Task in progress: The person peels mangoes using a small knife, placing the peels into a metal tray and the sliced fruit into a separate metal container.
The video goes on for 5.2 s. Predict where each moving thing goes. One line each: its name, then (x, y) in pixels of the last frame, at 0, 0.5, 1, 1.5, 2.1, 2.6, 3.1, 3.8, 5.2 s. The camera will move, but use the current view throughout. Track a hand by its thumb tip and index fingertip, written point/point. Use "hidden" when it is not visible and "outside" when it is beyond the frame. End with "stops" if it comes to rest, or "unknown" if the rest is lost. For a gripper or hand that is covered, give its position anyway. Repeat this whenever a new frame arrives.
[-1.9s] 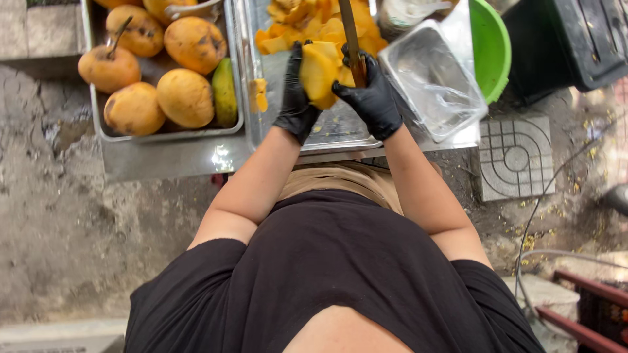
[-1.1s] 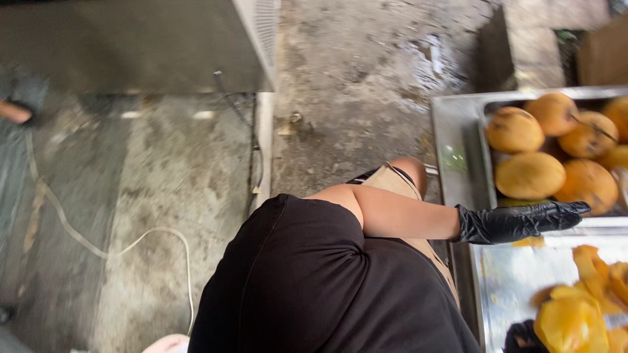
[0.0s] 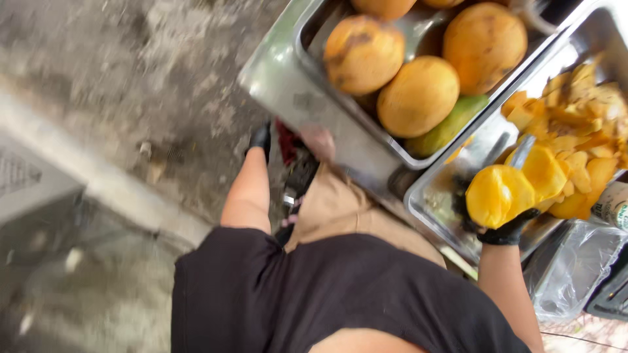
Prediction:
wooden-handled knife: (521, 160) (438, 218) (427, 230) (423, 222) (323, 155) (480, 140) (565, 257) (518, 206) (472, 169)
dark red cloth: (286, 142) (249, 199) (211, 258) (172, 320) (242, 222) (456, 151) (384, 35) (366, 37) (366, 37)
peeled mango: (498, 195) (419, 203) (419, 203) (419, 203) (419, 203) (419, 203) (419, 203) (419, 203) (524, 132)
left hand: (265, 110)/(273, 118) (263, 128)/(275, 126) (242, 141)/(262, 129) (212, 151)/(242, 130) (203, 166)/(221, 164) (401, 155)/(418, 141) (368, 37)/outside (416, 114)/(430, 77) (493, 85)/(523, 89)
right hand: (530, 194)/(494, 174) (456, 207)/(419, 209) (442, 216)/(406, 224) (437, 212)/(405, 211) (306, 210)/(321, 157) (462, 155)/(448, 129) (523, 257)/(538, 232) (501, 216)/(494, 197) (459, 199)/(472, 192)

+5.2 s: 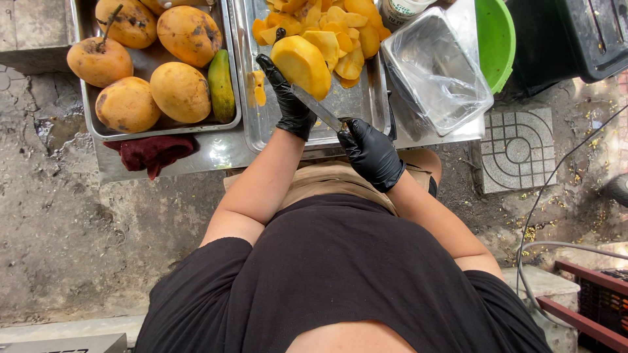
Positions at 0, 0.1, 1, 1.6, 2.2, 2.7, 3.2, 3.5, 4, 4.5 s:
wooden-handled knife: (322, 112) (321, 112) (321, 98) (324, 105) (317, 103) (316, 103) (316, 97) (317, 104) (334, 74) (339, 32)
peeled mango: (300, 67) (300, 67) (304, 67) (306, 74) (300, 71) (300, 73) (291, 74) (288, 83) (295, 84) (289, 70)
mango half: (323, 46) (323, 46) (323, 46) (323, 46) (323, 46) (323, 46) (323, 46) (323, 46) (323, 46) (319, 75)
mango half: hidden hidden hidden hidden hidden hidden hidden hidden (346, 95) (340, 120)
left hand: (263, 57)/(284, 31) (263, 59)/(285, 32) (298, 64)/(289, 37) (291, 62)/(300, 48) (287, 63)/(288, 45) (285, 68)/(296, 54) (275, 69)/(287, 55) (271, 74)/(285, 63) (287, 74)/(289, 48) (308, 62)/(311, 48)
right hand: (342, 135)/(342, 122) (341, 135)/(343, 124) (325, 109)/(333, 112) (323, 107)/(330, 108) (319, 106)/(326, 108) (317, 103)/(325, 108) (318, 101)/(325, 104) (315, 104)/(320, 105) (321, 89)/(313, 96) (356, 70)/(350, 66)

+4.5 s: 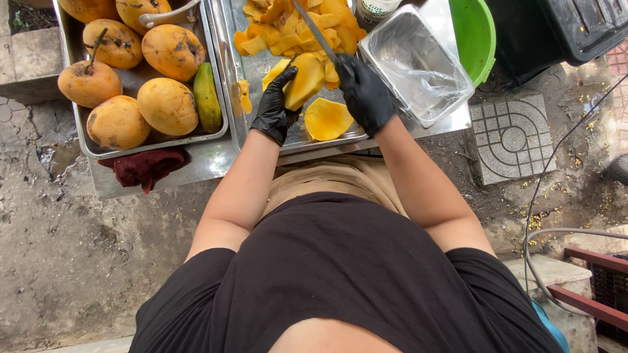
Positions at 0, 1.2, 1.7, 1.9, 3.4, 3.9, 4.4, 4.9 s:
wooden-handled knife: (320, 37) (364, 57) (390, 69) (386, 52) (393, 66) (409, 64) (398, 88) (393, 68)
mango half: (304, 79) (353, 42) (385, 50) (387, 56) (377, 69) (397, 50) (386, 54) (401, 71)
left hand: (294, 69)/(297, 55) (328, 37)/(334, 17) (361, 43)/(374, 20) (367, 46)/(374, 30) (367, 58)/(372, 59) (357, 27)/(391, 35) (366, 37)/(373, 32) (391, 48)/(406, 51)
right hand: (339, 71)/(334, 69) (381, 81)/(391, 69) (403, 86)/(412, 75) (400, 77)/(405, 64) (402, 76)/(398, 85) (417, 79)/(396, 88) (410, 114)/(422, 82) (403, 94)/(422, 62)

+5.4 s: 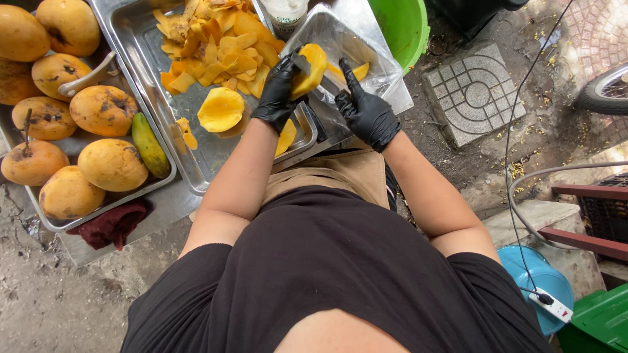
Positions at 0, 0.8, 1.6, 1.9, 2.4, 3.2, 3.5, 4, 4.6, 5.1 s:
wooden-handled knife: (324, 82) (327, 76) (300, 101) (295, 108) (293, 105) (285, 91) (282, 77) (281, 69) (304, 70) (308, 43)
mango half: (311, 69) (301, 74) (284, 69) (287, 73) (291, 74) (289, 69) (290, 72) (292, 76) (294, 64) (364, 158)
left hand: (300, 61)/(306, 55) (300, 61)/(304, 59) (268, 50)/(290, 43) (270, 49)/(287, 44) (275, 50)/(287, 42) (273, 47)/(286, 43) (275, 49)/(291, 44) (279, 53)/(296, 37) (299, 70)/(298, 47) (291, 86)/(312, 72)
right hand: (338, 101)/(344, 62) (334, 86)/(339, 58) (326, 119)/(326, 84) (321, 127)/(316, 92) (319, 125)/(314, 90) (311, 111)/(305, 71) (307, 99)/(305, 64) (304, 91)/(299, 53) (318, 91)/(320, 56) (311, 69)/(315, 48)

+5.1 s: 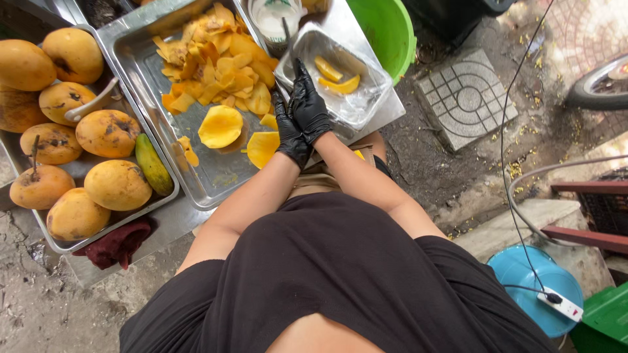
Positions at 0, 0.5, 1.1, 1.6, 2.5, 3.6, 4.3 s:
wooden-handled knife: (291, 51) (359, 62) (460, 81) (440, 60) (376, 92) (325, 114) (328, 81)
mango half: (358, 155) (358, 155) (382, 141) hidden hidden hidden hidden
mango half: (263, 149) (263, 149) (263, 149) (263, 149) (263, 149) (279, 106) (318, 95)
left hand: (278, 94)/(298, 79) (307, 112)/(310, 91) (377, 156)/(391, 139) (266, 66)/(259, 52) (279, 105)/(276, 97) (286, 97)/(287, 76) (312, 82)/(321, 88)
right hand: (296, 76)/(298, 56) (350, 71)/(353, 61) (442, 103)/(451, 88) (421, 88)/(425, 76) (372, 120)/(377, 98) (344, 130)/(338, 110) (336, 92)/(335, 69)

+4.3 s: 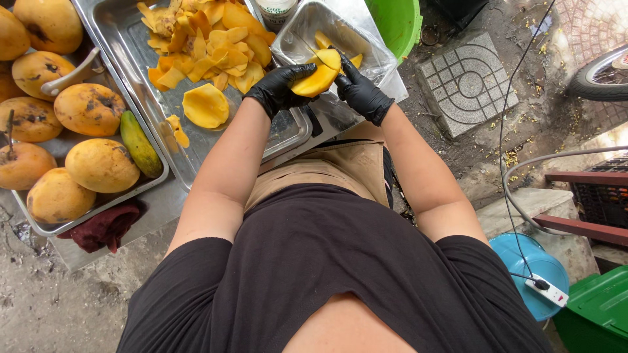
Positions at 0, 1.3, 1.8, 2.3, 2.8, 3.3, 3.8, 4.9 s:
wooden-handled knife: (329, 67) (323, 65) (314, 59) (315, 56) (320, 53) (338, 44) (315, 86) (322, 47)
mango half: (317, 75) (314, 63) (312, 67) (308, 76) (301, 84) (300, 60) (294, 42) (324, 59)
left hand: (312, 66)/(321, 73) (302, 51)/(311, 52) (298, 58)/(307, 60) (305, 57)/(316, 67) (308, 77)/(312, 79) (290, 48)/(304, 41) (274, 21)/(284, 3) (330, 58)/(334, 56)
right hand: (335, 78)/(336, 54) (333, 83)/(336, 50) (325, 72)/(329, 50) (331, 68)/(328, 53) (339, 57)/(333, 72) (349, 54)/(337, 65) (332, 113)/(330, 74) (342, 62)/(342, 46)

